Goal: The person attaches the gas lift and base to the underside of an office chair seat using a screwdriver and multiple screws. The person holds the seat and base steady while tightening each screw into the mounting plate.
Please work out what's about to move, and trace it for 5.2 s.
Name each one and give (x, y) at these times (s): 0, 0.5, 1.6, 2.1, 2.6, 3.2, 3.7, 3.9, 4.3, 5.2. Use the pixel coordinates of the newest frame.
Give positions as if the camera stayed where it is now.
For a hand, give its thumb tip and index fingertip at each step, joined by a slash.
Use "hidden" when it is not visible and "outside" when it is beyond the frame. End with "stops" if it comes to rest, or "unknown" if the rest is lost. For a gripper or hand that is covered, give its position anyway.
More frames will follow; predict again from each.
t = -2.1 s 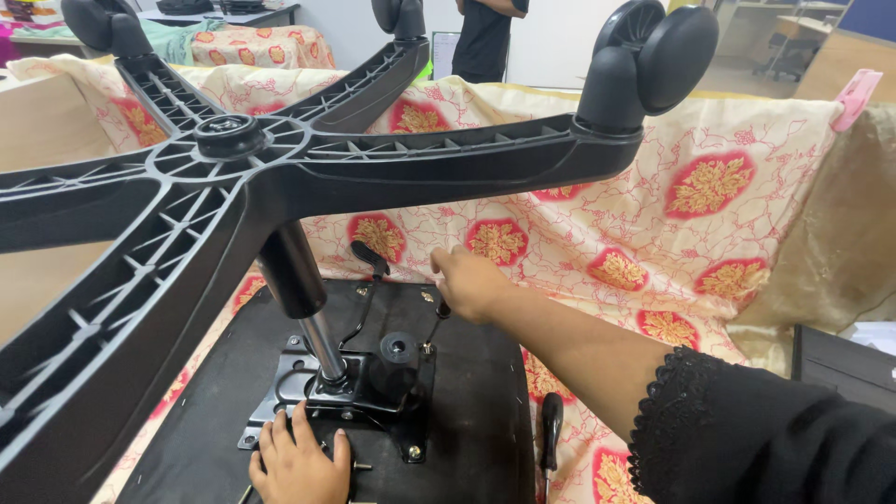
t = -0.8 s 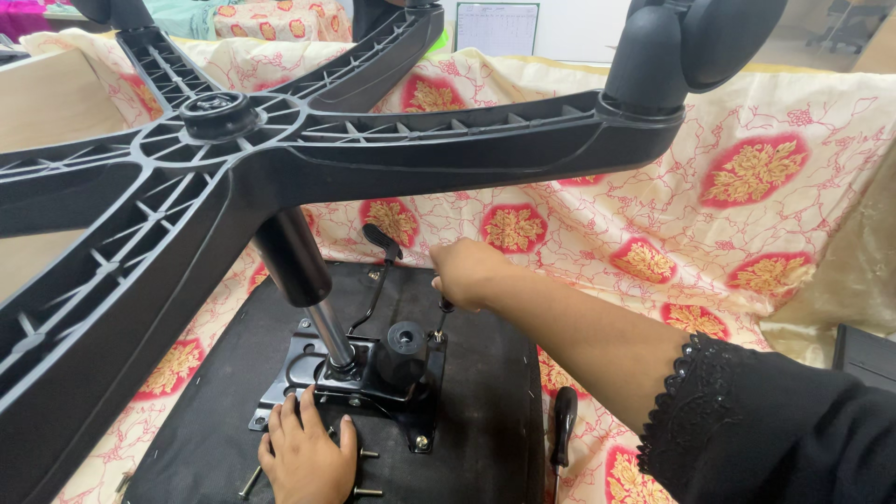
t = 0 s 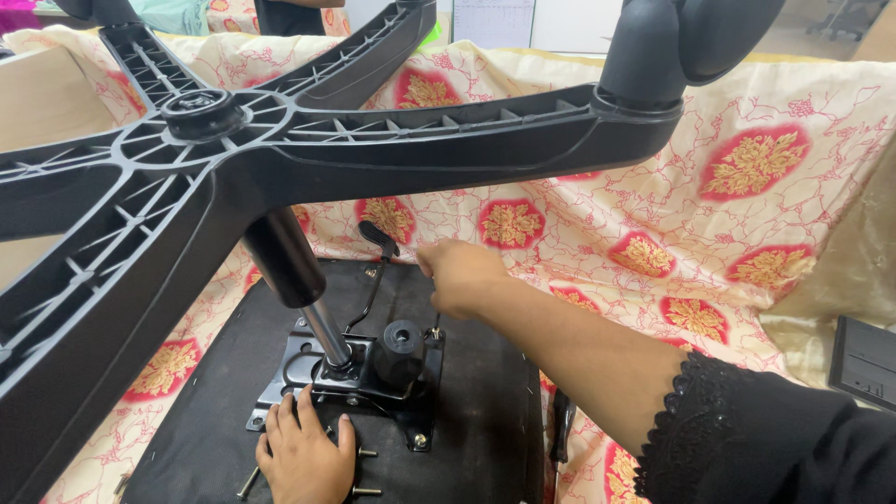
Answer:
right hand: (446, 296)/(437, 278) (433, 278)/(445, 248) (427, 264)/(445, 244) (414, 275)/(424, 267) (427, 265)/(429, 257) (453, 306)/(445, 292) (421, 275)/(438, 248) (420, 276)/(431, 256) (427, 275)/(447, 261) (432, 272)/(442, 248)

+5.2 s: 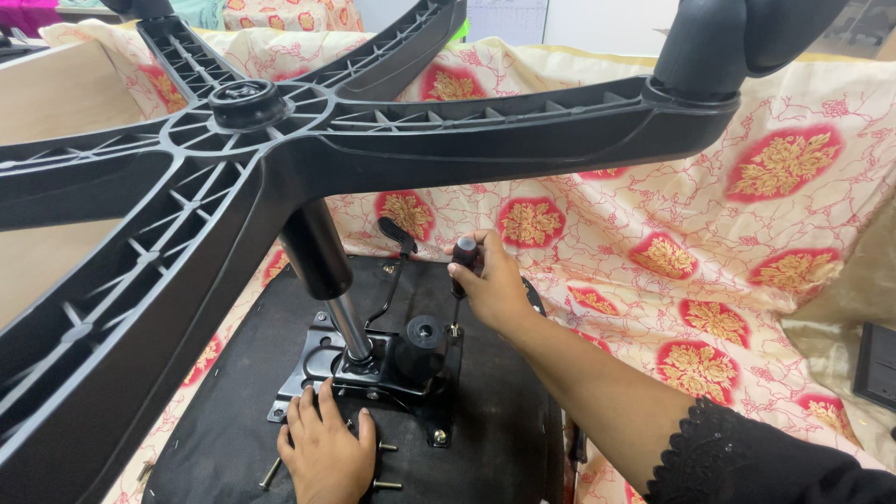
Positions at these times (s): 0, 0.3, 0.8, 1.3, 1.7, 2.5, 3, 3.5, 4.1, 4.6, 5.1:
right hand: (454, 271)/(464, 247) (453, 269)/(466, 256) (443, 269)/(458, 246) (461, 261)/(453, 233) (441, 259)/(456, 252) (460, 266)/(454, 256) (449, 253)/(450, 239) (452, 268)/(464, 254) (451, 282)/(447, 269) (457, 268)/(461, 258) (474, 283)/(474, 277)

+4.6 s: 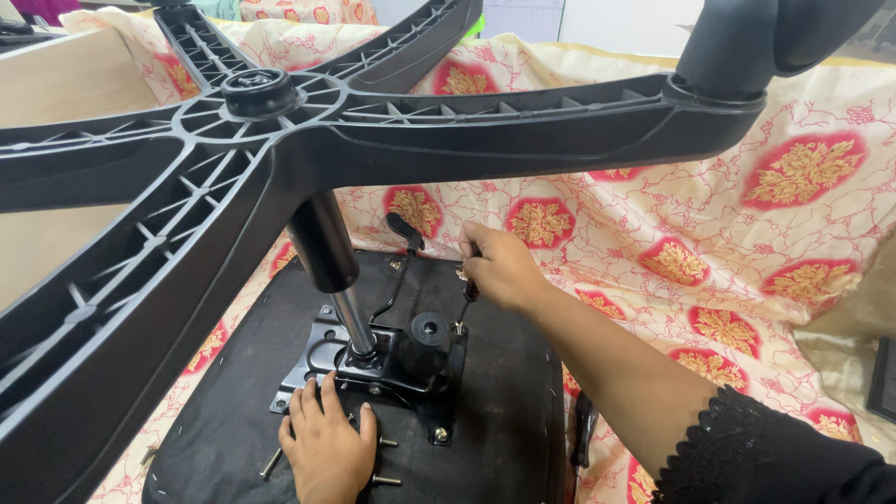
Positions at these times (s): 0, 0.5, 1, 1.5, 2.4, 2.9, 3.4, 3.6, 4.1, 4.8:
red and black screwdriver: (470, 291) (475, 293) (476, 294) (470, 288) (511, 397) (499, 409) stops
right hand: (465, 264)/(470, 255) (482, 281)/(482, 274) (472, 276)/(480, 258) (481, 286)/(474, 269) (516, 418)/(536, 409) (477, 379)/(497, 365) (458, 331)/(463, 332) (456, 326)/(455, 327) (458, 330)/(464, 334) (457, 333)/(464, 328)

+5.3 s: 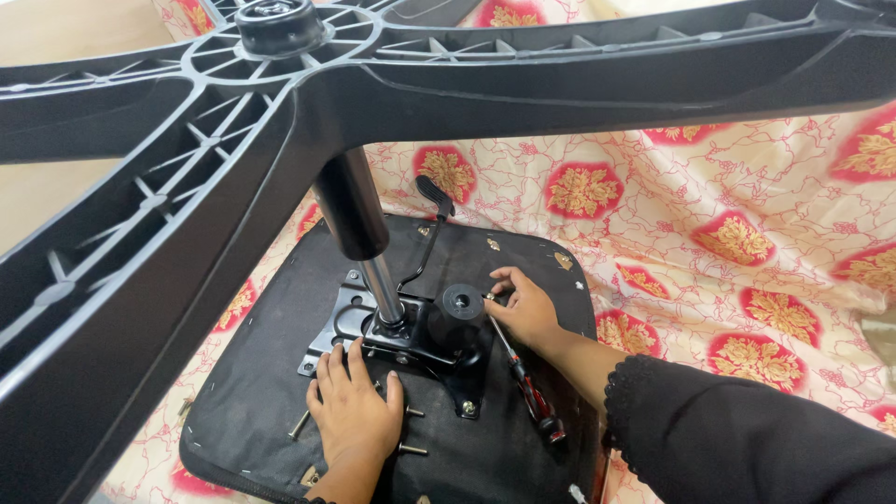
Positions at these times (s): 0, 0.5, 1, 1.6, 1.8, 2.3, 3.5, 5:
right hand: (486, 306)/(494, 287) (486, 309)/(491, 288) (484, 307)/(490, 298) (485, 304)/(492, 301) (485, 308)/(488, 293) (488, 308)/(489, 305) (492, 306)/(491, 299) (549, 387)/(553, 368)

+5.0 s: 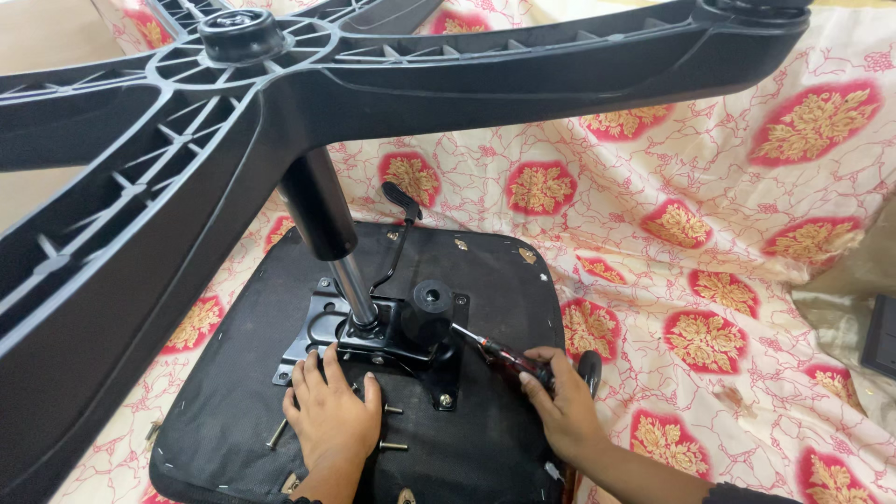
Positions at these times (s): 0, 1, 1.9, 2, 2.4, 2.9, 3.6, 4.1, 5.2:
red and black screwdriver: (507, 358) (564, 217) (549, 214) (549, 215) (551, 215) (542, 214) (542, 226) (536, 223) (548, 218)
right hand: (525, 377)/(527, 358) (574, 199)/(584, 188) (549, 195)/(554, 182) (553, 199)/(554, 187) (564, 208)/(559, 197) (541, 185)/(557, 158) (549, 200)/(561, 177) (532, 205)/(537, 190) (549, 192)/(555, 184)

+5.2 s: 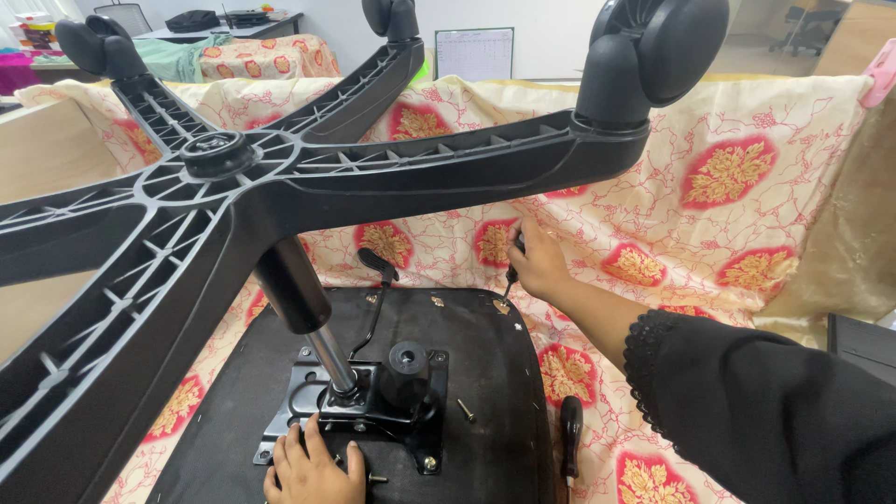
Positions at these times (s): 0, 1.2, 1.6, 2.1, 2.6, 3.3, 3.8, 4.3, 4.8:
right hand: (511, 245)/(516, 238) (511, 253)/(511, 237) (516, 246)/(512, 245) (500, 250)/(501, 248) (504, 247)/(511, 252) (522, 273)/(523, 262) (514, 253)/(510, 246) (513, 240)/(519, 232) (508, 245)/(520, 228)

